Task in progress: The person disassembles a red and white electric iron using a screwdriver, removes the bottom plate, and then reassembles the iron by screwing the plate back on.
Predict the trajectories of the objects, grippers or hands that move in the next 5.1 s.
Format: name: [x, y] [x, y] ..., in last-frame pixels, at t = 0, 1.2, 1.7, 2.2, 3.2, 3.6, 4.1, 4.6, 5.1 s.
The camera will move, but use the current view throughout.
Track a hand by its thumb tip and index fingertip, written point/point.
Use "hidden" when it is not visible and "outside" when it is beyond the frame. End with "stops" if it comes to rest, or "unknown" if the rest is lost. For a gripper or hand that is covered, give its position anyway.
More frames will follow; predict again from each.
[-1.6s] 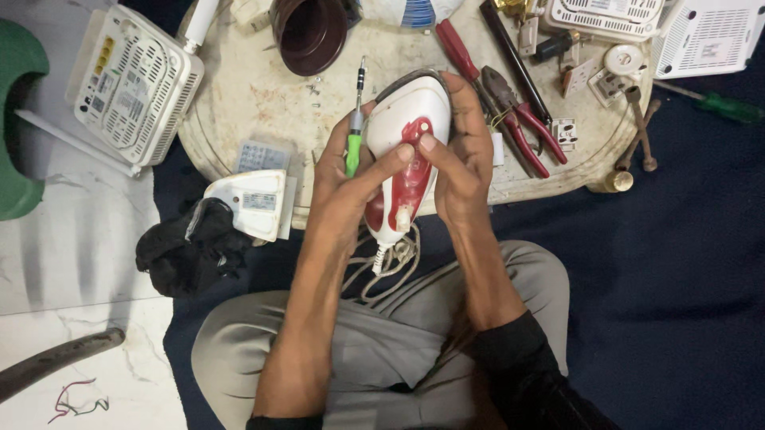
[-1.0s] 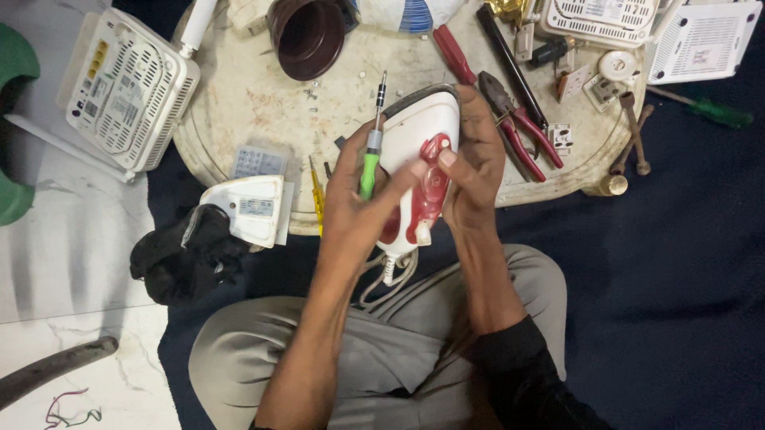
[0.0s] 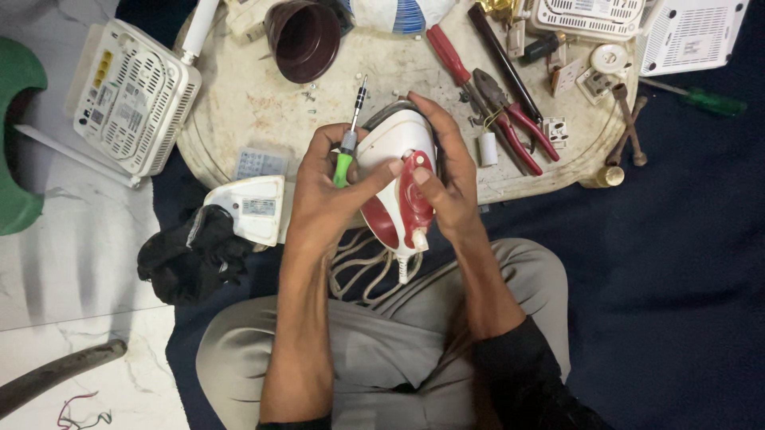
red and white electric iron: [398, 179] [414, 174] [416, 187] [406, 185] [400, 186] [401, 190] [400, 189] [397, 184] [394, 183]
light green and grey precision screwdriver: [349, 140] [400, 167] [391, 173] [404, 175] [380, 160] [401, 180] [396, 167] [349, 146] [354, 141]
left hand: [398, 167]/[364, 137] [412, 172]/[398, 152] [435, 189]/[406, 159] [411, 185]/[402, 159] [412, 177]/[402, 152] [413, 197]/[404, 164] [411, 185]/[398, 170] [381, 163]/[354, 132] [393, 179]/[358, 131]
right hand: [415, 173]/[420, 99] [427, 152]/[442, 123] [448, 168]/[458, 137] [439, 161]/[441, 135] [430, 165]/[435, 138] [432, 171]/[435, 146] [432, 169]/[438, 148] [427, 169]/[431, 145] [420, 162]/[417, 137]

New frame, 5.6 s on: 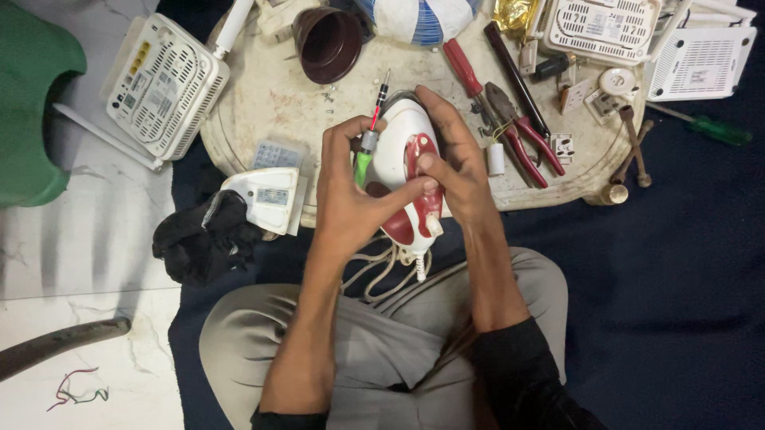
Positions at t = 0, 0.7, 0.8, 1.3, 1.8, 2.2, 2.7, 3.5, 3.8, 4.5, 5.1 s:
light green and grey precision screwdriver: [369, 140] [370, 142] [369, 143] [380, 152] [371, 152] [370, 153] [371, 147] [366, 138] [366, 138] [348, 135] [355, 136]
left hand: [429, 182]/[374, 125] [424, 179]/[376, 121] [425, 177]/[376, 120] [412, 167]/[391, 133] [406, 166]/[382, 134] [402, 165]/[382, 132] [394, 155]/[391, 133] [398, 153]/[389, 130] [395, 152]/[389, 135] [392, 160]/[372, 118] [401, 158]/[379, 119]
right hand: [421, 158]/[424, 95] [422, 161]/[426, 103] [425, 164]/[441, 103] [418, 168]/[422, 140] [414, 173]/[426, 141] [411, 169]/[416, 155] [405, 171]/[425, 140] [407, 174]/[412, 132] [409, 164]/[419, 149] [404, 174]/[439, 153] [418, 154]/[411, 121]

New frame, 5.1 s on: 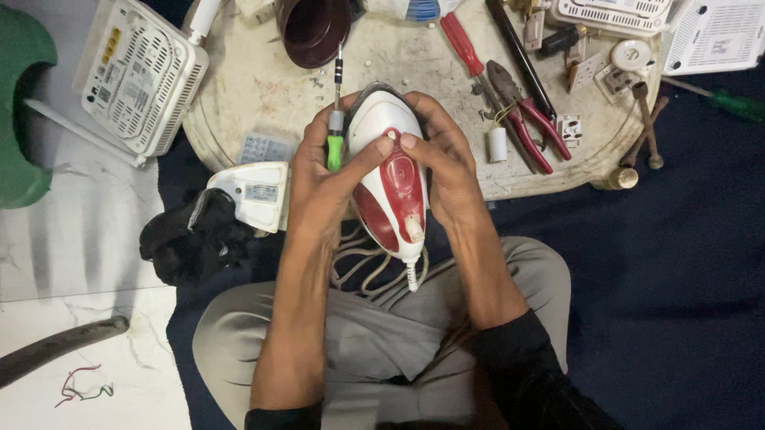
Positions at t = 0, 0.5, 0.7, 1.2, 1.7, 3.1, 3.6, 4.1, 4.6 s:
red and white electric iron: [387, 172] [390, 174] [390, 177] [391, 177] [385, 174] [396, 157] [395, 157] [388, 162] [387, 163]
light green and grey precision screwdriver: [336, 121] [343, 131] [344, 134] [348, 129] [333, 131] [384, 158] [379, 150] [348, 133] [348, 137]
left hand: [387, 145]/[363, 100] [387, 159]/[362, 98] [386, 165]/[361, 103] [392, 159]/[364, 102] [367, 147]/[355, 108] [392, 163]/[392, 131] [402, 167]/[385, 129] [397, 163]/[361, 129] [394, 160]/[371, 147]
right hand: [407, 138]/[400, 100] [409, 147]/[409, 102] [409, 148]/[406, 106] [407, 153]/[410, 108] [382, 182]/[393, 107] [391, 171]/[430, 96] [381, 171]/[426, 94] [373, 184]/[410, 106] [375, 180]/[407, 108]

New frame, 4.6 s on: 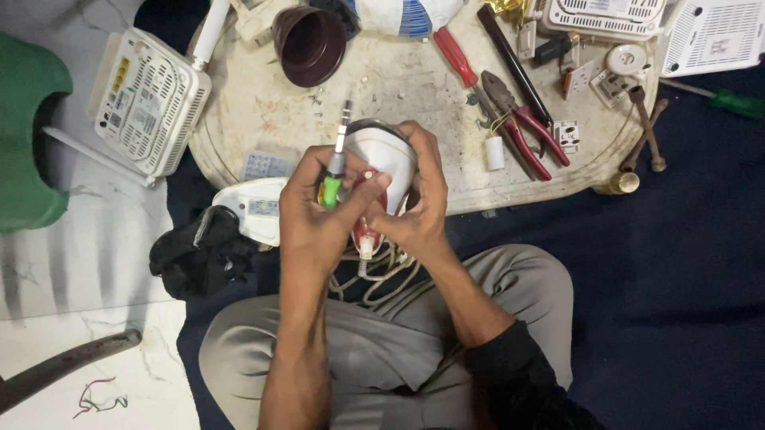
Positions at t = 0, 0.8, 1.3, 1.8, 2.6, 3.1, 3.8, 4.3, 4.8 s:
red and white electric iron: [378, 183] [382, 168] [400, 171] [389, 183] [389, 185] [393, 181] [401, 180] [402, 184] [389, 157]
light green and grey precision screwdriver: [337, 160] [373, 172] [350, 161] [335, 157] [336, 160] [347, 153] [354, 153] [357, 155] [340, 137]
left hand: [383, 181]/[360, 169] [381, 179]/[365, 163] [389, 181]/[356, 143] [386, 185]/[358, 140] [385, 191]/[359, 139] [388, 181]/[362, 116] [396, 178]/[365, 126] [401, 178]/[377, 131] [370, 145]/[352, 107]
right hand: [368, 199]/[396, 128] [377, 179]/[413, 120] [393, 185]/[436, 120] [387, 198]/[418, 126] [403, 180]/[414, 123] [386, 204]/[424, 117] [395, 186]/[436, 109] [399, 189]/[436, 112] [412, 218]/[434, 111]

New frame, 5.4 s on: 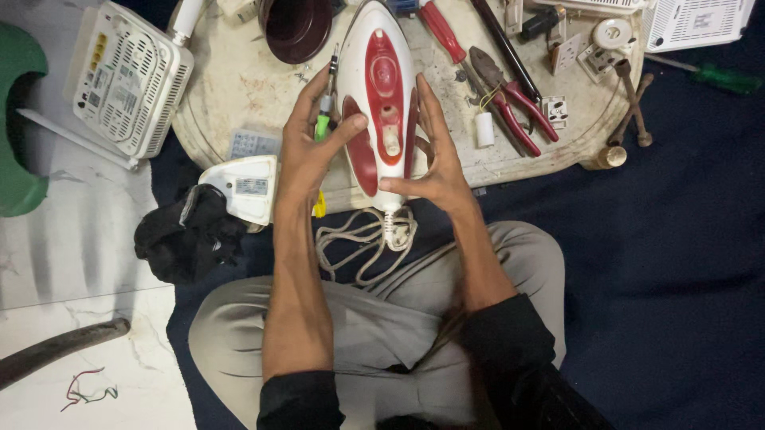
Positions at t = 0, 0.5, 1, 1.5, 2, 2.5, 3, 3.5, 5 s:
red and white electric iron: [378, 110] [380, 115] [377, 121] [378, 120] [372, 110] [370, 115] [365, 107] [367, 106] [362, 87]
light green and grey precision screwdriver: [326, 102] [331, 102] [333, 107] [321, 110] [334, 163] [337, 157] [331, 151] [304, 152] [243, 146]
white plastic iron heel plate: [243, 188] [243, 188] [243, 188] [243, 188] [243, 188] [243, 188] [243, 188] [243, 188] [177, 186]
left hand: [365, 123]/[334, 68] [365, 113]/[335, 90] [358, 108]/[333, 105] [333, 107]/[328, 109] [346, 162]/[341, 156] [348, 165]/[339, 147] [379, 174]/[330, 151] [324, 146]/[321, 136] [248, 148]/[234, 138]
right hand: [380, 188]/[423, 77] [387, 155]/[418, 75] [380, 126]/[405, 83] [404, 112]/[403, 94] [403, 149]/[388, 135] [389, 184]/[393, 126] [383, 175]/[396, 123] [390, 169]/[395, 118] [320, 182]/[301, 138]

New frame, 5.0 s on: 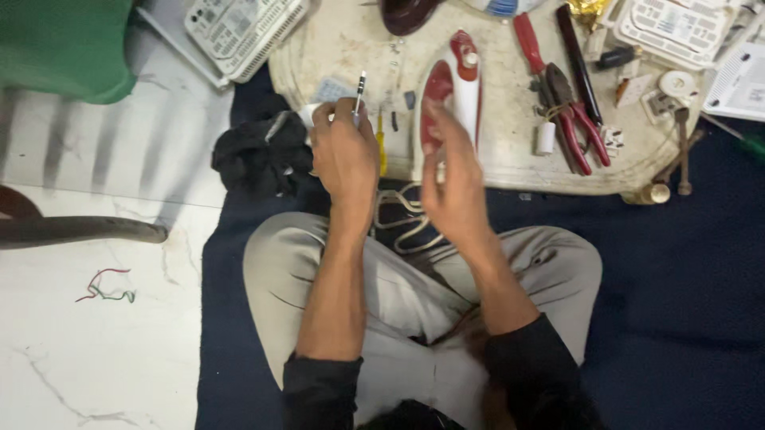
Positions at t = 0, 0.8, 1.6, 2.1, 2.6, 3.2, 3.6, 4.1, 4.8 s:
red and white electric iron: [452, 105] [452, 105] [452, 105] [452, 105] [452, 105] [452, 105] [465, 94] stops
light green and grey precision screwdriver: [357, 110] [336, 111] [383, 139] [403, 144] [394, 157] [379, 157] [393, 160] [397, 162] [399, 160]
white plastic iron heel plate: [313, 119] [332, 100] [476, 128] [491, 157] [476, 155] [441, 167] [446, 170] [450, 172] [456, 168]
left hand: [362, 112]/[352, 101] [347, 117]/[334, 110] [432, 152]/[408, 107] [441, 156]/[432, 124] [432, 154]/[426, 137] [408, 158]/[404, 149] [414, 168]/[411, 158] [420, 168]/[416, 161] [420, 165]/[419, 161]
right hand: [432, 150]/[433, 106] [361, 123]/[370, 100] [457, 160]/[506, 112] [486, 193]/[492, 176] [472, 196]/[476, 176] [471, 179]/[478, 161] [464, 176]/[496, 127] [457, 172]/[482, 121] [473, 174]/[485, 125]

